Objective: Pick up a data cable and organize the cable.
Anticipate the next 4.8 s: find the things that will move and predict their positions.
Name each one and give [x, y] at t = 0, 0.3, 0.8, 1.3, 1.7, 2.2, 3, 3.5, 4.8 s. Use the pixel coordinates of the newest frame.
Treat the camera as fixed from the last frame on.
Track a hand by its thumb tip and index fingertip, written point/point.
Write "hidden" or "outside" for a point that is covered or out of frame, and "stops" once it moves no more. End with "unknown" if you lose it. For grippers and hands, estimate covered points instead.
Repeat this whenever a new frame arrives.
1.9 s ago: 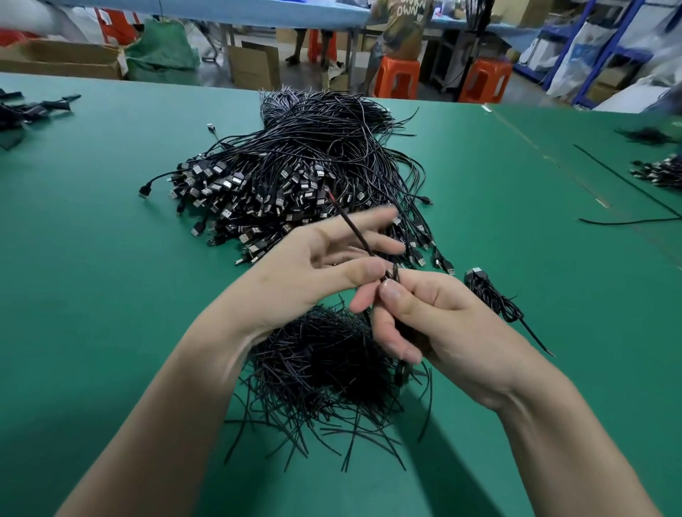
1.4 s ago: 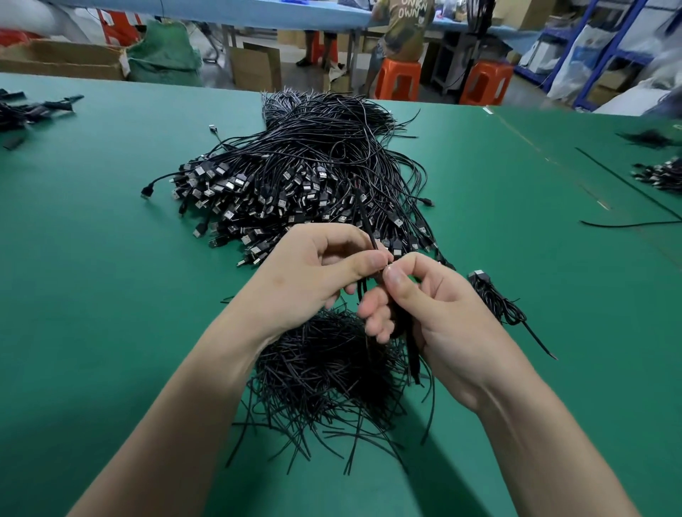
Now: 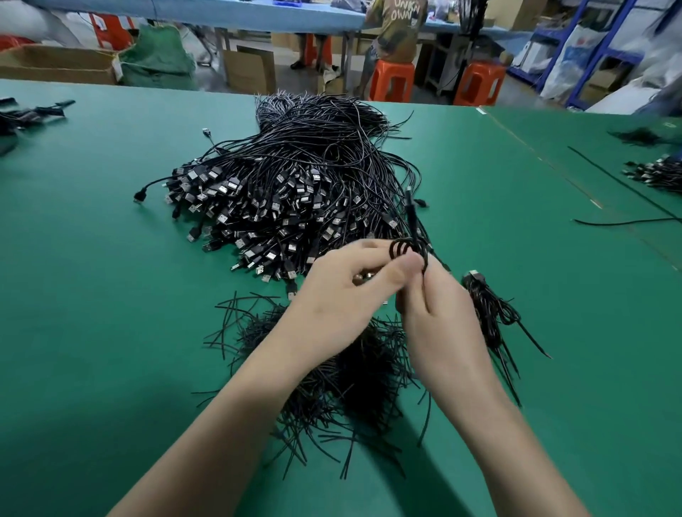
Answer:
black USB cable: [409, 256] [395, 248] [423, 269] [409, 262] [398, 283] [414, 269] [411, 281] [383, 272] [427, 262]
black twist tie: hidden hidden hidden hidden hidden hidden [365, 349] [366, 288] [401, 296]
left hand: [411, 258]/[418, 282] [410, 247]/[368, 298] [400, 257]/[419, 298] [404, 242]/[434, 284] [387, 243]/[410, 276] [383, 304]/[380, 312] [370, 339]/[365, 335] [362, 263]/[361, 265] [385, 302]/[381, 304]
right hand: [404, 258]/[380, 278] [408, 275]/[404, 292] [408, 262]/[417, 304] [403, 246]/[408, 294] [395, 269]/[377, 298] [413, 283]/[411, 320] [411, 295]/[409, 333] [385, 286]/[364, 309] [426, 274]/[404, 296]

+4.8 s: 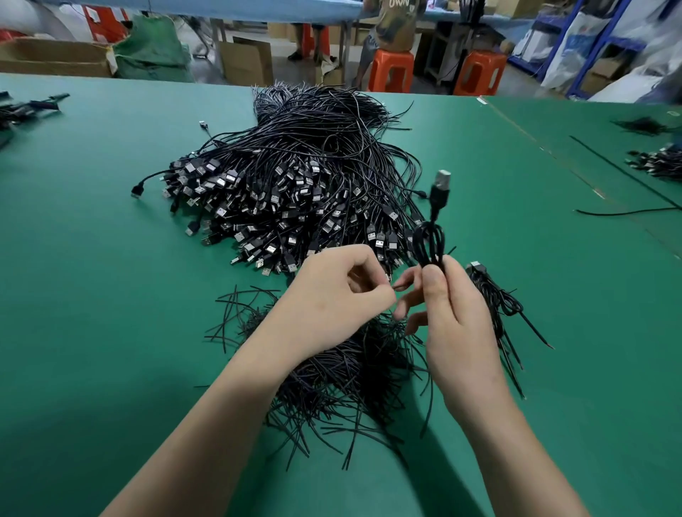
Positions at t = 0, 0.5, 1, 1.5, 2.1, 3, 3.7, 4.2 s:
black USB cable: [429, 253] [432, 254] [432, 255] [426, 249] [430, 252] [403, 263] [399, 265] [406, 259]
black twist tie: [403, 287] [408, 278] [416, 258] [412, 257] [417, 262] [425, 267] [417, 265] [425, 267]
left hand: [387, 294]/[383, 295] [386, 273]/[398, 270] [398, 256]/[410, 251] [407, 260]/[414, 243] [413, 265]/[420, 253] [408, 283]/[414, 253] [411, 280]/[418, 249] [415, 273]/[409, 285]
right hand: [429, 264]/[406, 287] [435, 268]/[413, 287] [426, 265]/[413, 302] [421, 261]/[410, 299] [424, 261]/[411, 298] [403, 277]/[398, 320] [404, 282]/[399, 315] [411, 275]/[406, 311]

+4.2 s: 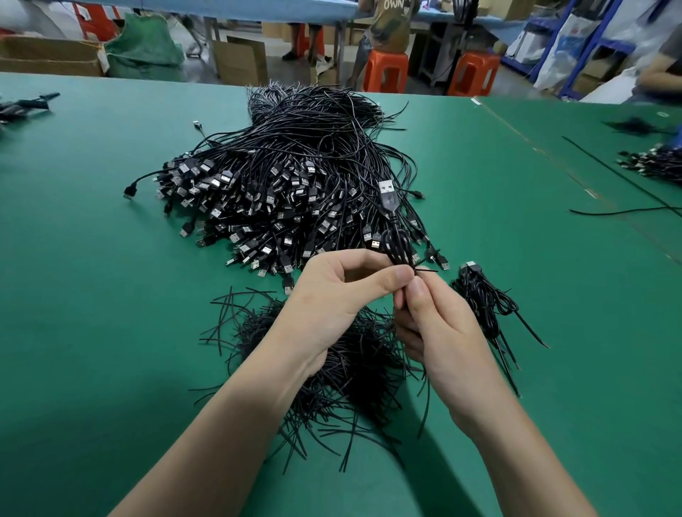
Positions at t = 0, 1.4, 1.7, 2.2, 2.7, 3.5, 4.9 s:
black USB cable: [403, 260] [399, 303] [398, 298] [417, 266] [407, 269] [412, 256] [422, 293]
black twist tie: [422, 269] [406, 292] [407, 285] [423, 271] [414, 273] [410, 267] hidden
left hand: [412, 275]/[405, 286] [401, 298]/[410, 318] [406, 291]/[415, 307] [396, 269]/[423, 271] [404, 277]/[411, 240] [406, 277]/[414, 226] [387, 266]/[417, 273]
right hand: [408, 276]/[403, 312] [405, 285]/[414, 295] [408, 276]/[421, 301] [430, 257]/[430, 296] [415, 268]/[423, 296] [420, 257]/[431, 287] [413, 270]/[421, 298]

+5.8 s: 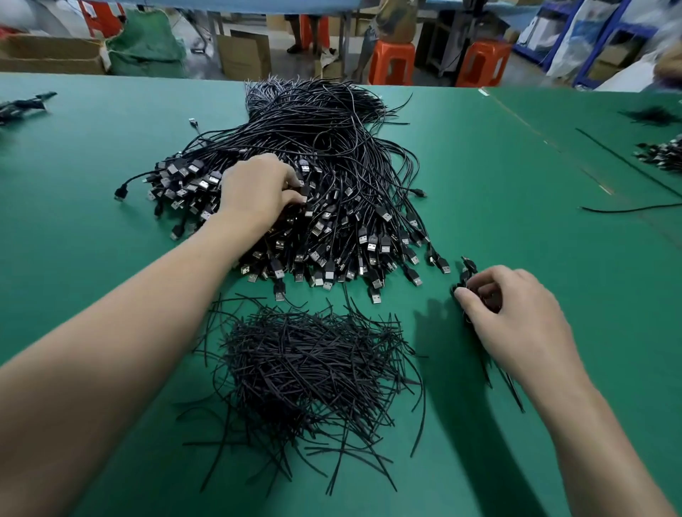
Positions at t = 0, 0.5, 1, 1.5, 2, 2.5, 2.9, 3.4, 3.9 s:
black USB cable: [303, 192] [305, 207] [404, 301] [379, 296] [397, 269] [357, 300] [446, 247] [387, 302] [389, 276]
left hand: [307, 196]/[297, 184] [294, 197]/[301, 198] [373, 346]/[376, 341] [350, 261]/[356, 278] [390, 293]/[413, 323] [347, 259]/[322, 270] [390, 296]/[417, 315] [338, 237]/[370, 227] [370, 290]/[365, 303]
right hand: [458, 289]/[466, 292] [388, 279]/[373, 293] [393, 256]/[362, 256] [351, 324]/[311, 343] [442, 190]/[387, 176] [361, 259]/[329, 315] [448, 185]/[397, 187] [363, 260]/[333, 290] [383, 261]/[385, 287]

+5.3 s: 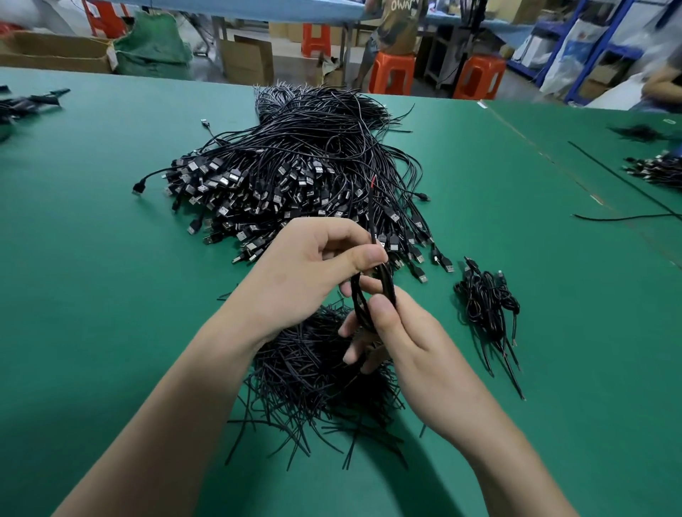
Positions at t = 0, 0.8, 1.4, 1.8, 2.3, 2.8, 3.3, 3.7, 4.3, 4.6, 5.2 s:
black USB cable: [373, 290] [387, 248] [400, 246] [427, 268] [413, 256] [385, 228] [384, 230] [350, 205] [380, 198] [381, 200] [373, 201]
black twist tie: hidden hidden hidden hidden hidden hidden hidden hidden hidden [322, 295] [362, 245]
left hand: [381, 255]/[373, 267] [403, 247]/[365, 286] [389, 234]/[397, 226] [414, 274]/[429, 273] [408, 263]/[392, 263] [382, 225]/[392, 238] [380, 224]/[393, 225] [355, 211]/[366, 232] [328, 314]/[290, 316] [326, 302]/[303, 309] [356, 221]/[366, 222]
right hand: [375, 292]/[341, 297] [386, 274]/[387, 295] [427, 266]/[392, 294] [423, 255]/[396, 258] [414, 240]/[392, 277] [381, 211]/[383, 257] [392, 239]/[373, 255] [360, 218]/[362, 254] [383, 209]/[383, 245] [386, 210]/[382, 245] [376, 213]/[385, 247]

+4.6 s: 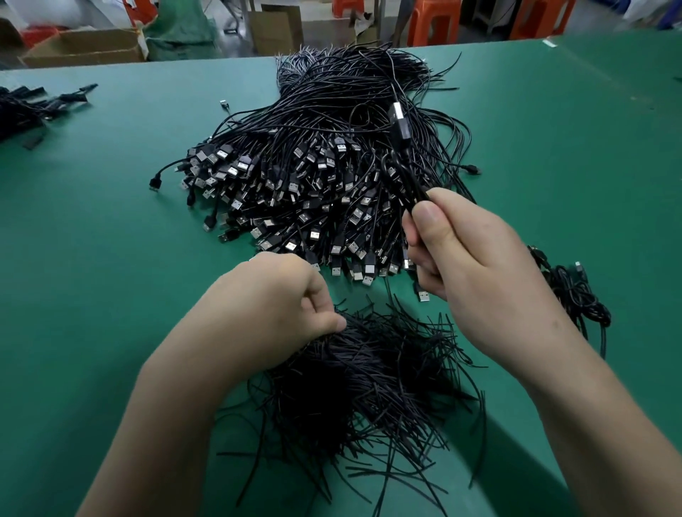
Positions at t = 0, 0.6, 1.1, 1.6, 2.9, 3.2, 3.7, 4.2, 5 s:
black USB cable: [411, 190] [398, 194] [399, 194] [395, 272] [367, 358] [371, 364] [355, 341] [383, 331] [374, 339]
black twist tie: [341, 309] [385, 255] [397, 245] [386, 298] [391, 394] [384, 384] [379, 358] [386, 366] [392, 366]
left hand: [347, 317]/[318, 328] [376, 222]/[390, 223] [396, 239]/[415, 215] [379, 317]/[393, 285] [381, 382]/[403, 358] [380, 374]/[399, 363] [365, 342]/[387, 355] [374, 346]/[401, 342] [374, 337]/[396, 342]
right hand: [418, 204]/[413, 253] [403, 210]/[416, 259] [412, 211]/[428, 246] [402, 288]/[409, 330] [379, 367]/[374, 436] [367, 373]/[386, 450] [384, 367]/[393, 357] [389, 368]/[391, 353] [401, 372]/[417, 323]

